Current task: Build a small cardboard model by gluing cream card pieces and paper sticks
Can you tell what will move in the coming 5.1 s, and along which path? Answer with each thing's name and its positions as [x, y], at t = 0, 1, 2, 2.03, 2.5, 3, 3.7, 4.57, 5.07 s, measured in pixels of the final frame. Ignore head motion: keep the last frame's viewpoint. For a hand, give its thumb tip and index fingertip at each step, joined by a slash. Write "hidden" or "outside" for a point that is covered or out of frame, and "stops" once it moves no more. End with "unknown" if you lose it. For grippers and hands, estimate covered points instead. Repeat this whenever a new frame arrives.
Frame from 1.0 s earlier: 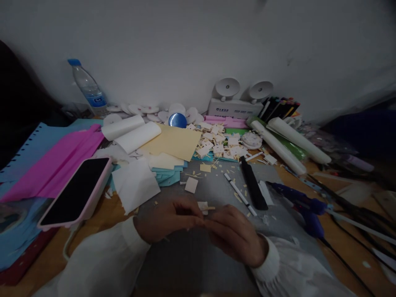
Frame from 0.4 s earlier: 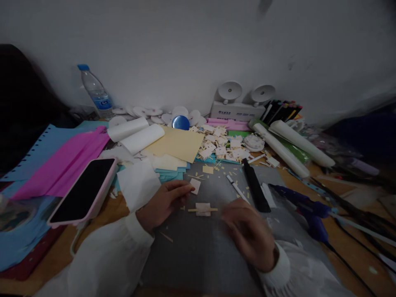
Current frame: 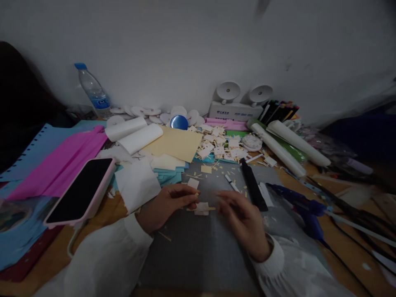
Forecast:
short cream paper stick: hidden [201, 210] [202, 208] [202, 208] [197, 193] [197, 193] hidden [191, 194] [193, 192]
short cream paper stick: hidden hidden hidden hidden [230, 200] [233, 197] [219, 196] stops
left hand: [198, 196]/[199, 195] [202, 209]/[198, 202] [202, 210]/[200, 204] [202, 209]/[199, 204] [198, 197]/[200, 189] [198, 196]/[200, 191] [199, 197]/[195, 198] [191, 187]/[195, 184] [193, 191]/[194, 185]
right hand: [221, 201]/[216, 195] [206, 212]/[203, 211] [212, 212]/[206, 213] [212, 211]/[207, 212] [220, 197]/[221, 203] [224, 192]/[220, 200] [224, 194]/[223, 196] unknown

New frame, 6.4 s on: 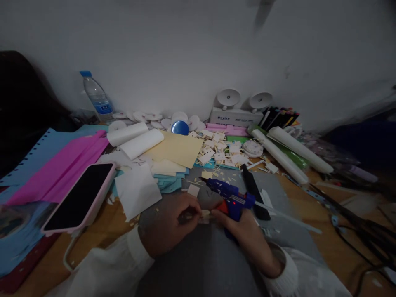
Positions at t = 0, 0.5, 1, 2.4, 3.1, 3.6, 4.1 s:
blue hot glue gun: [233, 196] [235, 199] hidden [237, 207] stops
short cream paper stick: [202, 209] [207, 216] [191, 196] stops
left hand: [197, 215]/[201, 215] [202, 217]/[202, 220] [189, 198]/[189, 204] stops

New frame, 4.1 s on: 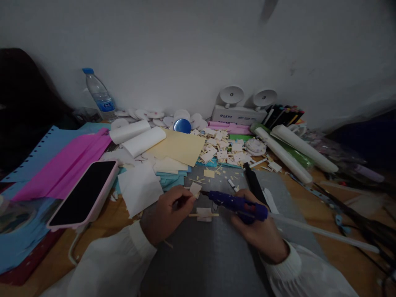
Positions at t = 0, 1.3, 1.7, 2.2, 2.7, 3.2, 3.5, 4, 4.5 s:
blue hot glue gun: [242, 206] hidden [320, 217] stops
short cream paper stick: [196, 195] [198, 196] [196, 197] [198, 199] [201, 202] [210, 199] [215, 197] [223, 195] [209, 225]
left hand: [192, 198]/[192, 203] [192, 198]/[190, 204] [192, 199]/[189, 206] [195, 211]/[196, 210] [196, 214]/[198, 210] [195, 211]/[199, 204] [196, 206]/[201, 194] [205, 217]/[203, 212] [205, 207]/[198, 204]

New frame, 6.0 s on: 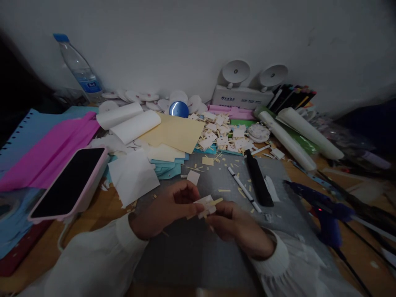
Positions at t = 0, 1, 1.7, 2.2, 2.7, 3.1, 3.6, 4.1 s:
small cream cardboard model with crossbar: [205, 206] [206, 207] [198, 191] [194, 181] [198, 202] stops
short cream paper stick: [209, 224] hidden [199, 204] [195, 195] [196, 214] stops
short cream paper stick: [224, 191] [224, 191] [224, 191] [224, 191] [223, 191] [221, 193] [217, 196] [212, 199]
left hand: [206, 206]/[196, 201] [206, 213]/[199, 203] [196, 191]/[196, 185] [190, 181]/[193, 176] [197, 201]/[203, 199] [183, 180]/[193, 184] [181, 178]/[191, 181] [197, 201]/[201, 197]
right hand: [203, 221]/[207, 225] [200, 223]/[207, 226] [238, 180]/[238, 183] [221, 190]/[220, 193] [225, 192]/[221, 188] [224, 188]/[222, 190] [222, 188]/[222, 193] [219, 195]/[220, 195]

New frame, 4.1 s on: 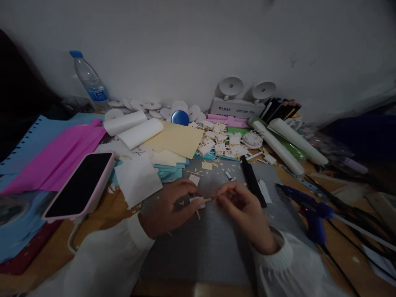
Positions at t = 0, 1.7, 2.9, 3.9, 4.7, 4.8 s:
blue hot glue gun: [309, 205] hidden [246, 193] [264, 194] [299, 194] [299, 194]
short cream paper stick: [212, 199] [193, 189] [199, 189] [199, 188] [194, 176] [193, 177]
left hand: [199, 200]/[203, 196] [195, 190]/[195, 190] [198, 195]/[198, 196] [199, 194]/[199, 195] [197, 185]/[196, 193] [198, 186]/[196, 196]

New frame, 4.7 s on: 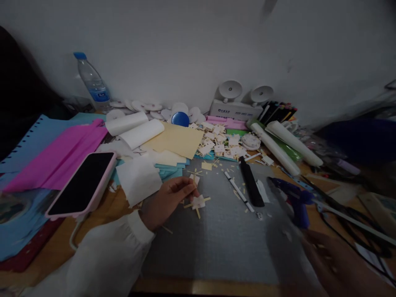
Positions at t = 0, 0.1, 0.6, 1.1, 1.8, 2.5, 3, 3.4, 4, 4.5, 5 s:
short cream paper stick: [198, 214] [198, 214] [198, 214] [199, 213] [206, 212] [207, 214] [207, 217] [206, 219] [207, 216] [207, 215] [200, 210]
short cream paper stick: [195, 175] [194, 176] [200, 189] [218, 186] [212, 202] [209, 206] hidden hidden hidden hidden [208, 207]
left hand: [197, 184]/[196, 192] [199, 184]/[197, 194] [202, 193]/[199, 199] [202, 202]/[201, 199] [203, 200]/[200, 195] [206, 206]/[200, 201] [207, 206]/[199, 201] [209, 206]/[200, 203] [208, 203]/[198, 201] [210, 204]/[198, 201] [203, 196]/[202, 192]

